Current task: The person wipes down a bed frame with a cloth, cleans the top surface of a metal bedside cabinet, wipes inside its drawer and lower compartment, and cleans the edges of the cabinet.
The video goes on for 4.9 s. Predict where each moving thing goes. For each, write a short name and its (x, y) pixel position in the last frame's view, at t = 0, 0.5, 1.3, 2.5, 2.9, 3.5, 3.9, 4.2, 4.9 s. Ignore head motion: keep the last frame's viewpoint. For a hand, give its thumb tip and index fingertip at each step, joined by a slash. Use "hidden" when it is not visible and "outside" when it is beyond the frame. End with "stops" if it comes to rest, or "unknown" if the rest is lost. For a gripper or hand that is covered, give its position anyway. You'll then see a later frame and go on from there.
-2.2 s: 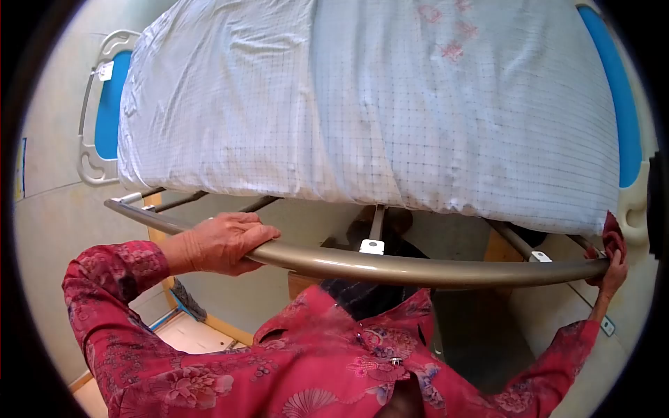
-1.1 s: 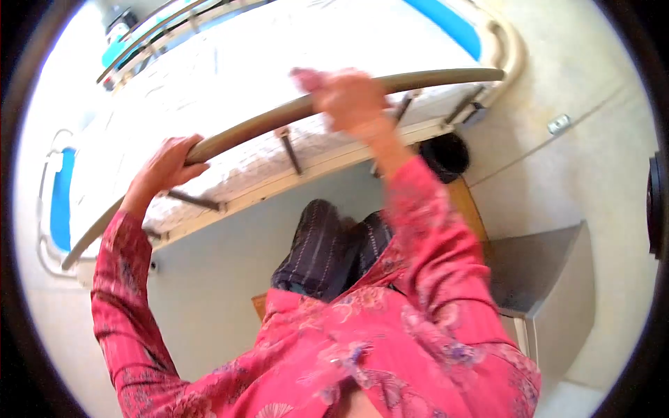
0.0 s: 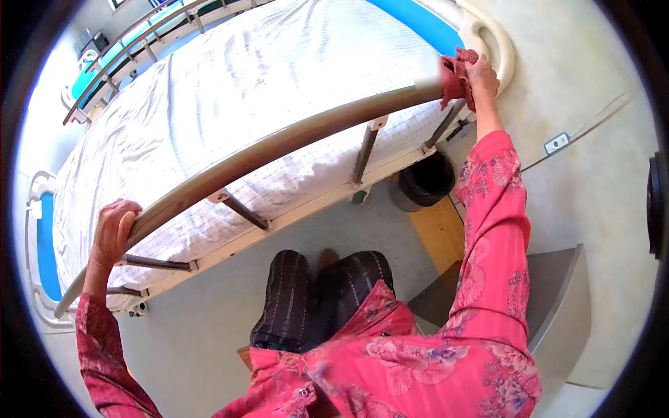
red cleaning cloth: (456, 77) (295, 147) (410, 165) (324, 207) (302, 231) (257, 279) (235, 251) (217, 262) (156, 294)
right hand: (468, 58)/(475, 59) (296, 119)/(293, 103) (416, 153)/(423, 147) (323, 198)/(329, 195) unknown

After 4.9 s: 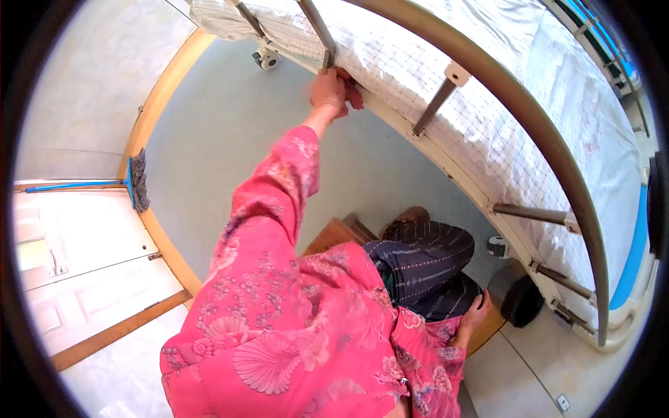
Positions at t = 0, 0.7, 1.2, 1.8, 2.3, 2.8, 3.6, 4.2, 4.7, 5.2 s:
red cleaning cloth: (346, 90) (389, 143) (359, 108) (403, 142) (294, 95) (279, 78) (292, 102) (454, 214) (474, 409) outside
left hand: (341, 79)/(341, 76) (402, 131)/(401, 125) (363, 98)/(367, 100) (406, 136)/(406, 131) (284, 75)/(280, 77) (282, 57)/(279, 49) (303, 82)/(300, 68) (458, 212)/(471, 209) (488, 417)/(490, 408) (430, 336)/(429, 324)
right hand: (480, 295)/(486, 291) (481, 289)/(487, 286) (481, 293)/(486, 290) (482, 290)/(487, 287) (482, 294)/(487, 290) (484, 295)/(489, 294) (476, 311)/(488, 310) (456, 358)/(465, 360) outside outside

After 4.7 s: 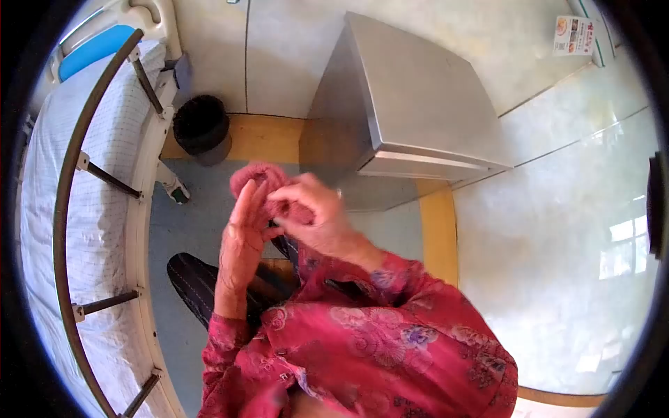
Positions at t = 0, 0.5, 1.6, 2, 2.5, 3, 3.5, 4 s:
red cleaning cloth: (268, 190) (437, 100) (478, 91) (365, 32) (467, 60) (375, 56) (387, 67) (402, 106)
left hand: (228, 218)/(244, 179) (268, 246)/(260, 254) (263, 239)/(259, 248) (272, 246)/(264, 253) (279, 242)/(273, 248) stops
right hand: (279, 221)/(274, 197) (444, 116)/(443, 107) (470, 93)/(472, 88) (377, 49)/(375, 37) (457, 55)/(459, 56) (389, 67)/(397, 38) (438, 65)/(448, 49) (436, 130)/(437, 109)

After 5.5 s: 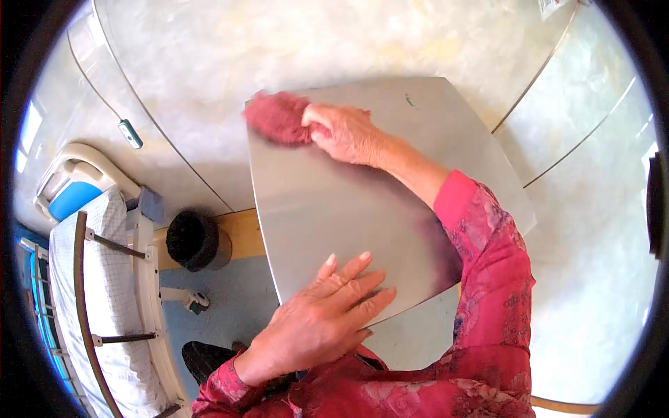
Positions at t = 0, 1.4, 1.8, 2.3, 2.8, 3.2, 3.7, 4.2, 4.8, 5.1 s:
red cleaning cloth: (287, 117) (448, 197) (357, 248) (469, 179) (244, 237) (243, 116) (247, 109) (258, 270) (309, 312) (288, 297)
left hand: (365, 336)/(390, 293) (362, 345)/(381, 322) (348, 333)/(349, 316) (317, 342)/(318, 323) (301, 349)/(283, 340) (288, 341)/(281, 337) (290, 349)/(276, 337) (294, 353)/(286, 347) (293, 347)/(280, 331) (287, 317)/(280, 308)
right hand: (318, 131)/(310, 128) (475, 227)/(472, 212) (383, 304)/(375, 291) (474, 205)/(477, 188) (256, 275)/(241, 249) (245, 131)/(248, 116) (250, 132)/(258, 113) (255, 312)/(255, 277) (387, 251)/(393, 224) (387, 249)/(396, 222)

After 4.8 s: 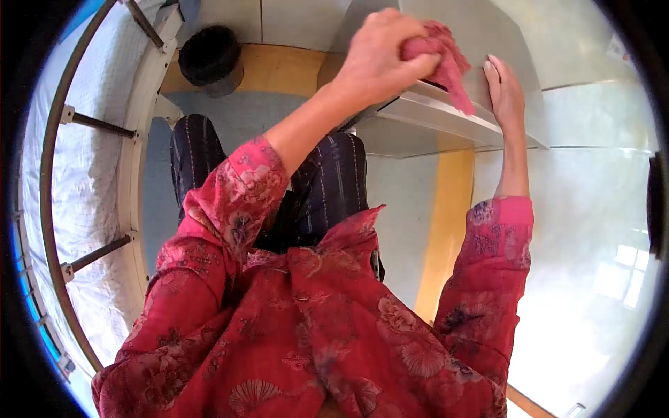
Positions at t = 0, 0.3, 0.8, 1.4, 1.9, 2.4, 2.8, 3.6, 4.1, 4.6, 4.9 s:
red cleaning cloth: (439, 59) (363, 74) outside (356, 97) (350, 14) (323, 113) (340, 102) (432, 62) (433, 66) (467, 83) (474, 83)
left hand: (435, 66)/(428, 49) (369, 83)/(365, 74) outside (357, 109)/(358, 96) (350, 20)/(349, 15) (326, 115)/(323, 116) (341, 109)/(339, 100) (473, 114)/(478, 98) (464, 118)/(465, 112) (469, 100)/(482, 97) (469, 97)/(482, 93)
right hand: (488, 64)/(490, 56) (488, 63)/(492, 57) (486, 69)/(486, 58) (484, 72)/(484, 62) (487, 77)/(484, 65) (489, 75)/(488, 65) (491, 73)/(491, 64) (500, 78)/(492, 73) (503, 74)/(488, 68) (500, 71)/(496, 71) (496, 69)/(495, 73)

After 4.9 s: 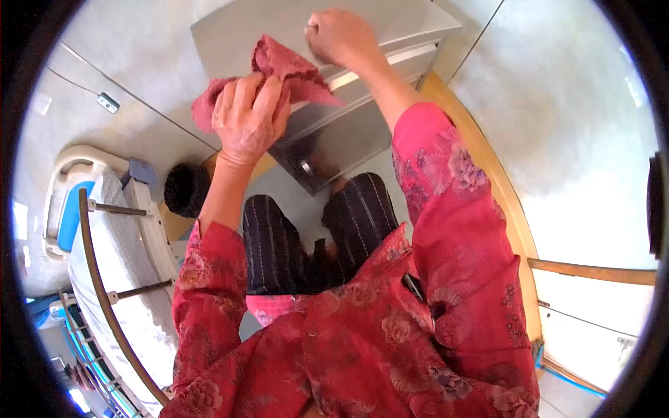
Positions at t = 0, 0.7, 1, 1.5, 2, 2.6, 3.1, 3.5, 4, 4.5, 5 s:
red cleaning cloth: (270, 82) (254, 70) (240, 69) (244, 66) (237, 37) (222, 7) (225, 18) (250, 70) (254, 60) outside outside
left hand: (285, 91)/(280, 80) (272, 79)/(263, 66) (262, 76)/(255, 62) (263, 74)/(255, 60) (245, 34)/(248, 26) outside (235, 17)/(238, 14) (256, 73)/(253, 63) (254, 59)/(261, 46) outside outside
right hand: (311, 30)/(322, 30) (321, 38)/(325, 37) (307, 37)/(312, 31) (308, 38)/(314, 34) (348, 190)/(351, 176) (333, 175)/(338, 166) (338, 176)/(344, 169) (347, 182)/(352, 171) (369, 200)/(370, 182) (376, 177)/(382, 162) (374, 165)/(381, 155)

